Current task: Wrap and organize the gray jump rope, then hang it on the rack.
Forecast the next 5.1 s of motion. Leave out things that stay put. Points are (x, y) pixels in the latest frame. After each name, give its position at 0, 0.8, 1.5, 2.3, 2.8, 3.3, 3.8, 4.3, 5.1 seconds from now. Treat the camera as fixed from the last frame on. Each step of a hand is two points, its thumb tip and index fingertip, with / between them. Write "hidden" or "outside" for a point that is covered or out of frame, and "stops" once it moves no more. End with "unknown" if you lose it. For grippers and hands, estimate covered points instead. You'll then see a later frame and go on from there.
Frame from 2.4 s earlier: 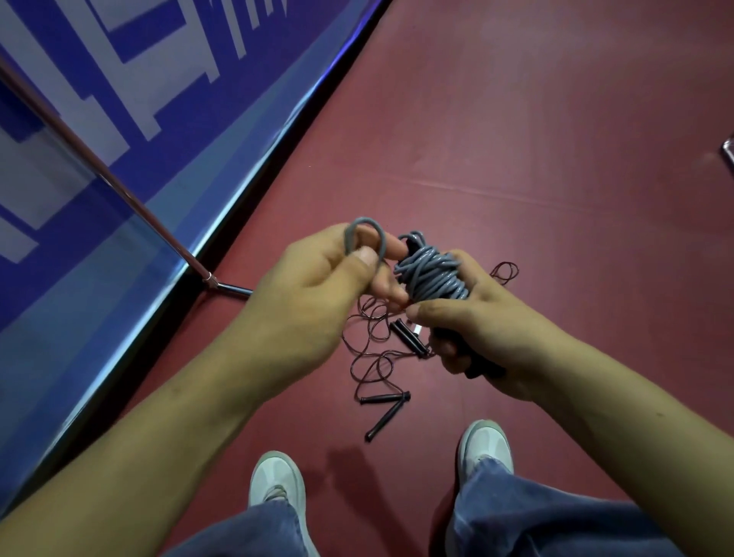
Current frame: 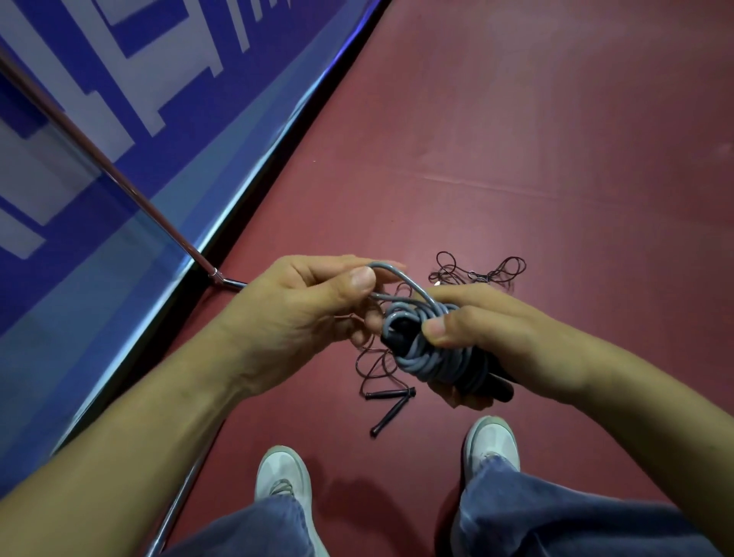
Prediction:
gray jump rope with black handles: (439, 348) (423, 331) (430, 289) (402, 306) (424, 273) (446, 261) (444, 257) (437, 267) (434, 285)
left hand: (377, 275)/(404, 283) (374, 265)/(382, 255) (375, 241)/(392, 230) (415, 247)/(376, 241) (366, 255)/(366, 228) (399, 262)/(405, 260) (402, 253)/(402, 238) (402, 268)/(410, 241) (394, 266)/(400, 239)
right hand: (422, 349)/(406, 362) (401, 335)/(412, 341) (398, 297)/(429, 291) (378, 320)/(383, 273) (396, 286)/(431, 273) (417, 272)/(446, 262) (424, 271)/(454, 252) (410, 279)/(435, 268) (403, 304)/(417, 291)

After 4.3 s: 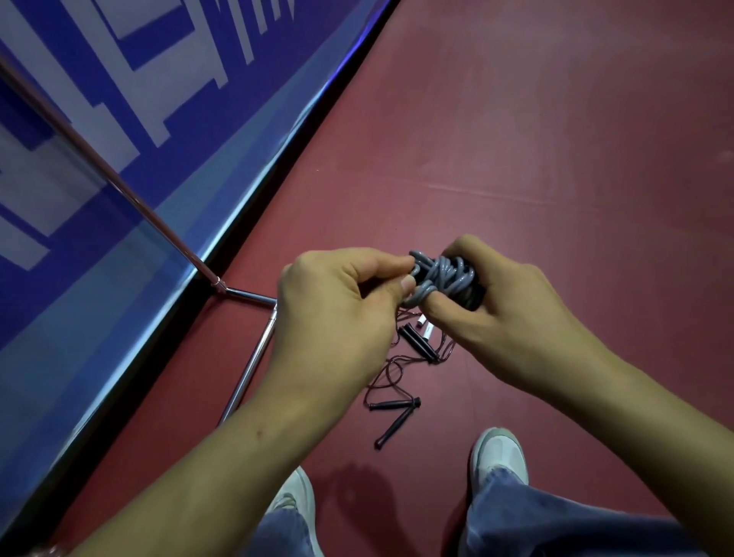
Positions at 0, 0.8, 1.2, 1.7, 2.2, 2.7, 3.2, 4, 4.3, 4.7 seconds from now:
gray jump rope with black handles: (447, 280) (445, 298) (444, 297) (447, 291) (444, 294) (443, 297) (433, 301) (430, 316) (428, 327) (405, 341)
left hand: (412, 281)/(420, 254) (403, 279)/(410, 252) (406, 278)/(407, 230) (399, 283)/(411, 266) (403, 292)/(402, 285) (406, 289)/(404, 289) (396, 286)/(398, 286) (396, 278)/(396, 277) (380, 239)/(380, 261) (371, 212)/(371, 240)
right hand: (420, 293)/(445, 281) (414, 318)/(426, 305) (415, 316)/(419, 302) (416, 304)/(432, 303) (412, 307)/(430, 311) (412, 308)/(427, 311) (404, 310)/(418, 312) (404, 290)/(415, 308) (400, 306)/(418, 321) (377, 322)/(402, 344)

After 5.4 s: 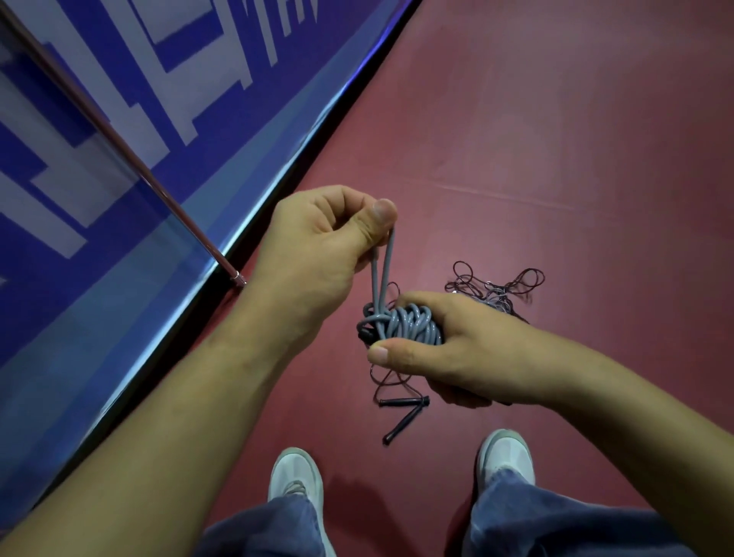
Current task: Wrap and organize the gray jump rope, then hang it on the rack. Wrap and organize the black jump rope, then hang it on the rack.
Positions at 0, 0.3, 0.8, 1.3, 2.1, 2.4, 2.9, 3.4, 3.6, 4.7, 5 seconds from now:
gray jump rope with black handles: (409, 326) (345, 320) outside hidden outside outside hidden hidden hidden hidden hidden
black jump rope: (403, 403) (403, 403) (403, 403) (403, 403) (403, 403) (403, 403) (403, 403) (403, 403) (403, 403) (426, 333) (429, 330)
left hand: (389, 201)/(385, 227) (324, 152)/(323, 196) unknown
right hand: (371, 346)/(393, 337) (291, 355)/(344, 338) unknown

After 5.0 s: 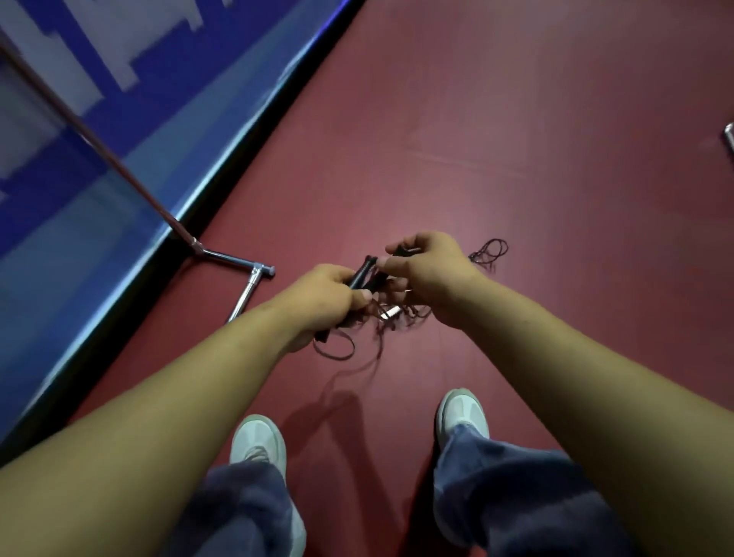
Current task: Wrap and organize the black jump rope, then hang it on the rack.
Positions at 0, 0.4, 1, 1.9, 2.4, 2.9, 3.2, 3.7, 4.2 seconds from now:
black jump rope: (364, 278) (335, 258) (376, 269) (416, 253) (464, 213) (467, 237) (475, 238) (449, 228) (450, 211)
left hand: (361, 297)/(374, 298) (320, 242)/(326, 247) (381, 256)/(381, 237) (382, 246)/(377, 267) (355, 235)/(305, 278) (444, 294)/(415, 325) (483, 299)/(432, 316) (451, 283)/(400, 306) (431, 279)/(400, 314)
right hand: (380, 267)/(389, 261) (379, 257)/(378, 260) (368, 284)/(341, 269) (385, 269)/(408, 270) (422, 229)/(410, 230) (453, 171)/(422, 185) (464, 170)/(443, 187) (413, 194)/(407, 190) (417, 184)/(414, 184)

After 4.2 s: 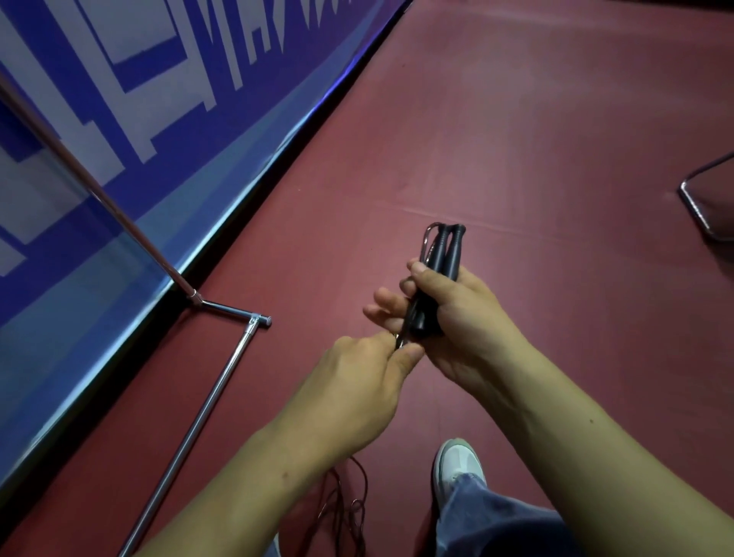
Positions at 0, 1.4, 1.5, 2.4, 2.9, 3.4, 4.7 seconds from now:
black jump rope: (434, 285) (388, 312) (396, 377) (389, 296) (386, 340) (412, 288) (400, 294)
left hand: (420, 343)/(394, 374) (403, 382)/(395, 387) (394, 378)/(394, 376) (368, 329)/(366, 348) (359, 395)/(343, 415) (383, 376)/(372, 399) (373, 354)/(366, 371)
right hand: (406, 262)/(403, 261) (376, 306)/(379, 349) (370, 316)/(378, 392) (366, 343)/(370, 305) (385, 377)/(407, 354) (412, 331)/(418, 322) (395, 319)/(383, 305)

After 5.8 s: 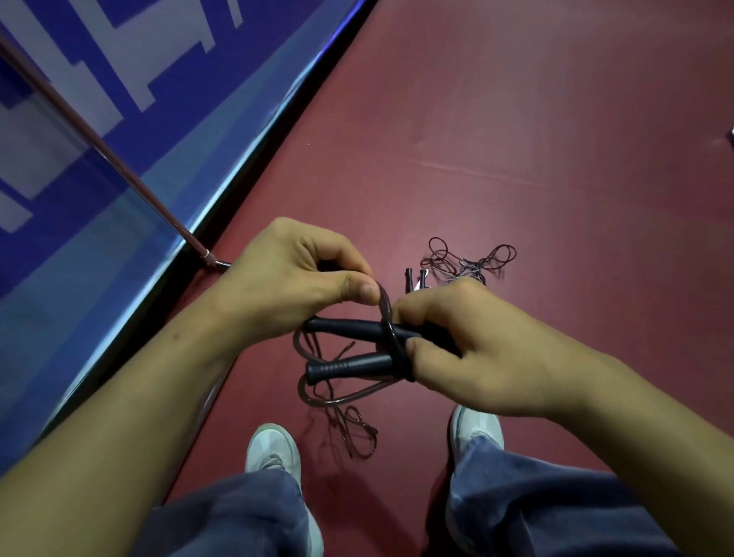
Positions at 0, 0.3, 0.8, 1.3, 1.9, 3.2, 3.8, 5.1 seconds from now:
black jump rope: (373, 348) (381, 327) (407, 258) (408, 265) (426, 265) (437, 278) (402, 349) (413, 337)
left hand: (380, 295)/(375, 291) (376, 273)/(367, 299) (428, 273)/(420, 307) (386, 229)/(409, 280) (396, 310)/(381, 337) (397, 316)/(380, 336) (394, 312)/(388, 309) (391, 292)/(378, 301)
right hand: (405, 346)/(420, 362) (379, 363)/(402, 325) (400, 295)/(415, 265) (401, 291)/(429, 281) (421, 288)/(448, 282) (424, 310)/(454, 296) (394, 395)/(410, 362) (408, 387)/(408, 352)

